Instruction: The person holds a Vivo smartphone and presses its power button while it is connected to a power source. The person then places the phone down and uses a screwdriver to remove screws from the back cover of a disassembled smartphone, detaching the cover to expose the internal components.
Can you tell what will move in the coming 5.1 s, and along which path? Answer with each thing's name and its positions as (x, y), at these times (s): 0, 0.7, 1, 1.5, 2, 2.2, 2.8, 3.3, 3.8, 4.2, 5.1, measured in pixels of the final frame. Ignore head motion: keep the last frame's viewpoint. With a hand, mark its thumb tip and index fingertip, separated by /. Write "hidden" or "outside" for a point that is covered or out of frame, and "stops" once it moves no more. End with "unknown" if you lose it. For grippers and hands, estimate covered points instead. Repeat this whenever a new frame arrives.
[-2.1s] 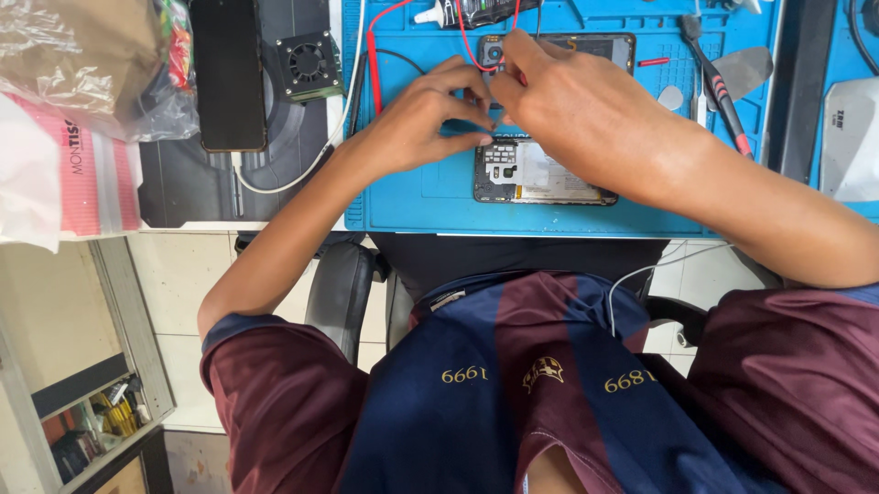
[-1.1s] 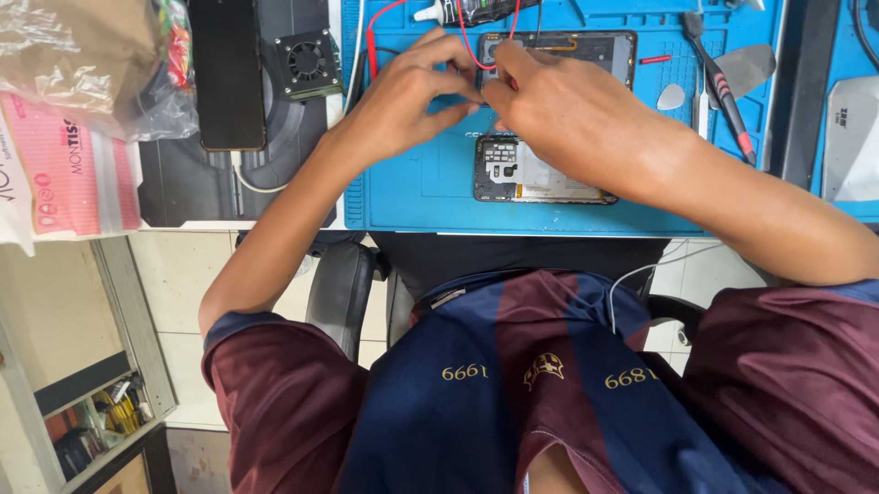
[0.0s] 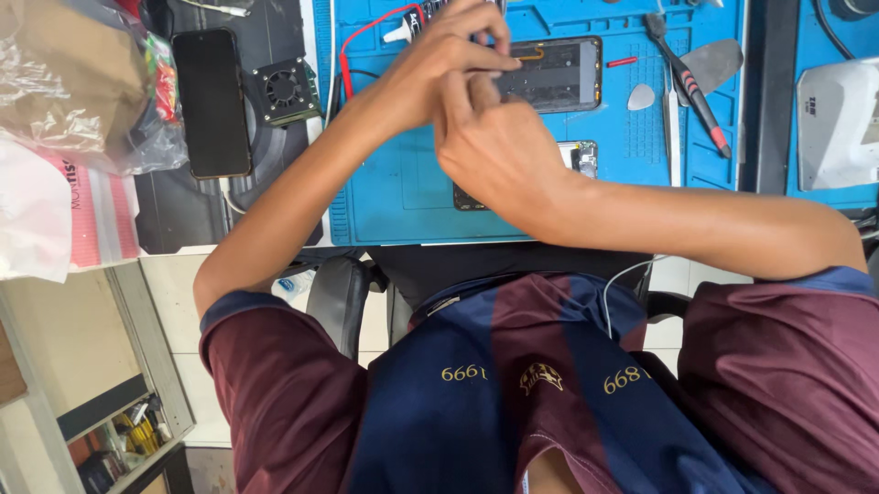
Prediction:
silver precision screwdriver: hidden hidden hidden (463, 123) (495, 116) (484, 126) (488, 158) (497, 142) (583, 49) (664, 32) (711, 119)
black and silver motherboard cover plate: (466, 196) (466, 196) (466, 196) (466, 196) (466, 196) (466, 196) (477, 185) (478, 180) (541, 118) (594, 90) (675, 152)
left hand: (486, 86)/(508, 69) (447, 164)/(451, 138) (447, 166)/(453, 144) (448, 159)/(455, 140) (450, 168)/(458, 148) (450, 167)/(459, 147) (447, 166)/(458, 147) (452, 166)/(461, 145) (442, 151)/(450, 137) (445, 154)/(448, 146) (461, 137)/(462, 126)
right hand: (469, 142)/(462, 101) (480, 141)/(458, 90) (493, 129)/(450, 92) (479, 127)/(480, 102) (504, 152)/(541, 107) (513, 209)/(519, 131) (509, 183)/(508, 150) (506, 176)/(542, 160) (564, 112)/(613, 103) (604, 80)/(663, 70) (683, 159)/(723, 161)

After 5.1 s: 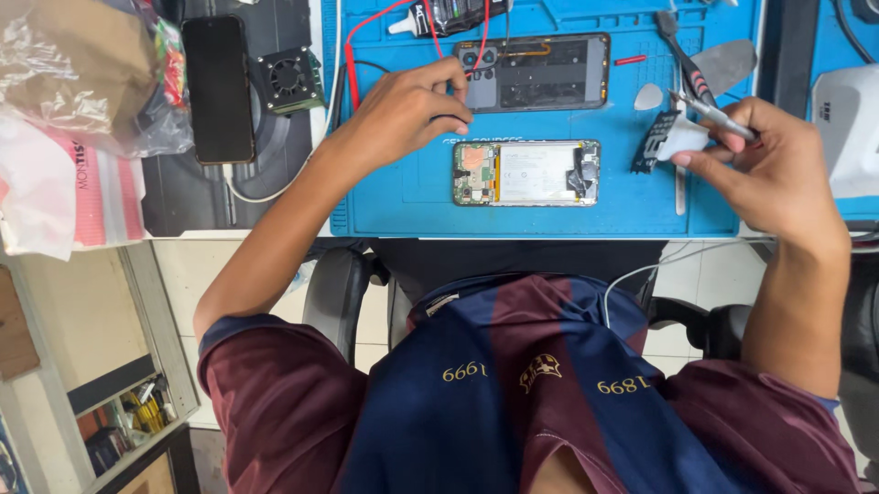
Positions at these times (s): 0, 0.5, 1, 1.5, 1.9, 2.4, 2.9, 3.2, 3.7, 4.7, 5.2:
opened smartphone body: (526, 173) (526, 173) (526, 173) (522, 167) (531, 155) (545, 156) (549, 158) (552, 158) (554, 158) stops
silver precision screwdriver: (711, 115) (706, 103) (670, 71) (496, 145) (521, 126) (541, 124) (548, 126) (553, 133) (556, 129) (562, 134) (564, 128)
phone battery with yellow edge: (533, 173) (533, 173) (533, 173) (521, 179) (534, 166) (553, 165) (561, 166) (565, 164) (567, 165) stops
left hand: (462, 132)/(463, 121) (512, 92)/(507, 83) (460, 223)/(473, 124) (472, 205)/(449, 71) (488, 193)/(454, 48) (509, 200)/(459, 51) (518, 201)/(465, 56) (522, 204)/(471, 57) (524, 205)/(476, 59) (534, 211)/(479, 71) (532, 210)/(476, 73)
right hand: (683, 155)/(723, 157) (679, 169)/(741, 149) (669, 114)/(656, 124) (508, 153)/(496, 138) (532, 130)/(522, 115) (555, 126)/(540, 110) (558, 129)/(547, 114) (564, 124)/(553, 112) (565, 134)/(554, 117) (571, 136)/(558, 123) (570, 143)/(564, 127)

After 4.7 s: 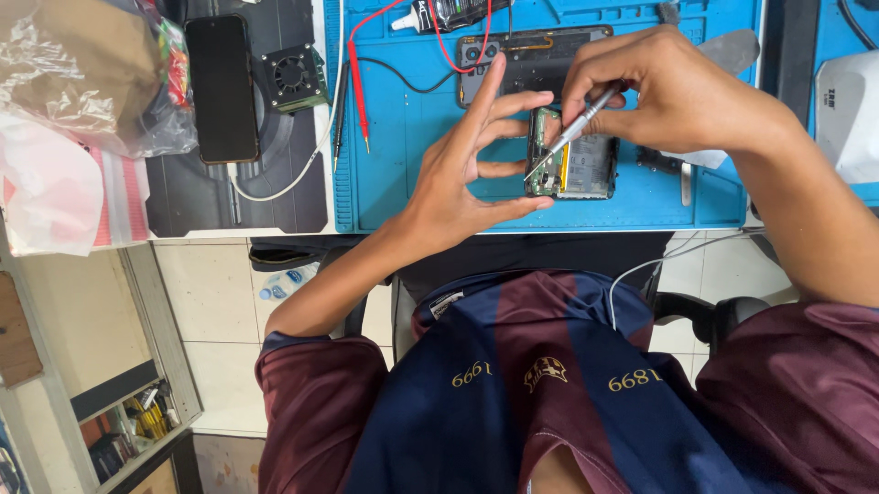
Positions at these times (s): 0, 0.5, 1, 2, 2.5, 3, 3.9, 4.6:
opened smartphone body: (570, 156) (570, 157) (569, 157) (697, 160) (701, 158) (689, 166) (632, 145) (608, 137)
silver precision screwdriver: (574, 128) (575, 122) (576, 103) (754, 161) (754, 137) (742, 143) (689, 131) (703, 133)
phone battery with yellow edge: (585, 163) (585, 164) (584, 158) hidden hidden hidden hidden (616, 154)
left hand: (545, 205)/(491, 64) (543, 205)/(488, 65) (537, 205)/(485, 72) (709, 219)/(774, 127) (716, 226)/(801, 127) (696, 240)/(766, 143) (618, 226)/(667, 103) (606, 201)/(638, 84)
right hand: (583, 130)/(570, 116) (581, 137)/(576, 121) (580, 169)/(574, 108) (658, 191)/(677, 153) (704, 204)/(687, 130) (682, 195)/(669, 149) (612, 191)/(647, 108) (619, 136)/(646, 107)

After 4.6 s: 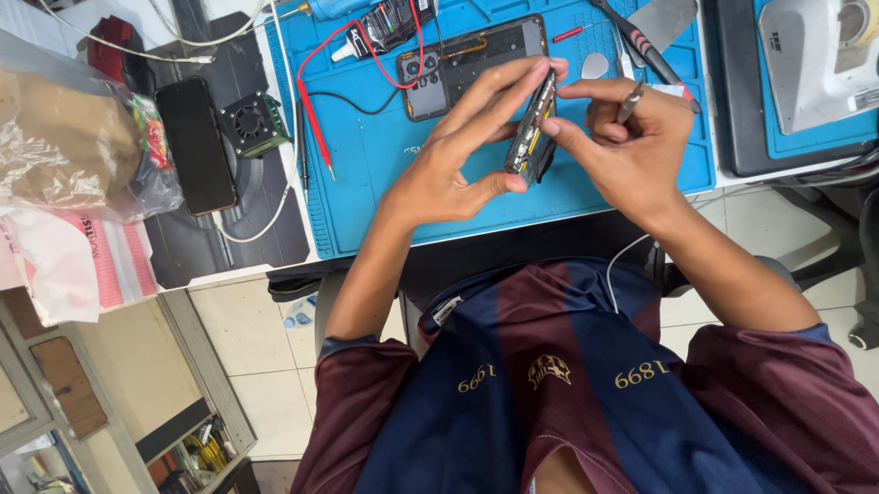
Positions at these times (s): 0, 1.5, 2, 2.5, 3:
opened smartphone body: (533, 129) (539, 134) (541, 134) (552, 134) (486, 152)
silver precision screwdriver: (630, 104) (601, 155) (601, 132) (633, 143) (668, 98)
phone battery with yellow edge: (544, 144) (552, 141) (553, 147) (571, 144) (578, 139)
left hand: (528, 197)/(534, 78) (551, 210)/(544, 90) (554, 207)/(545, 89) (567, 205)/(555, 87) (484, 204)/(439, 87)
right hand: (550, 123)/(567, 90) (565, 112)/(580, 117) (558, 121)/(561, 89) (592, 104)/(598, 100) (624, 104)/(621, 104)

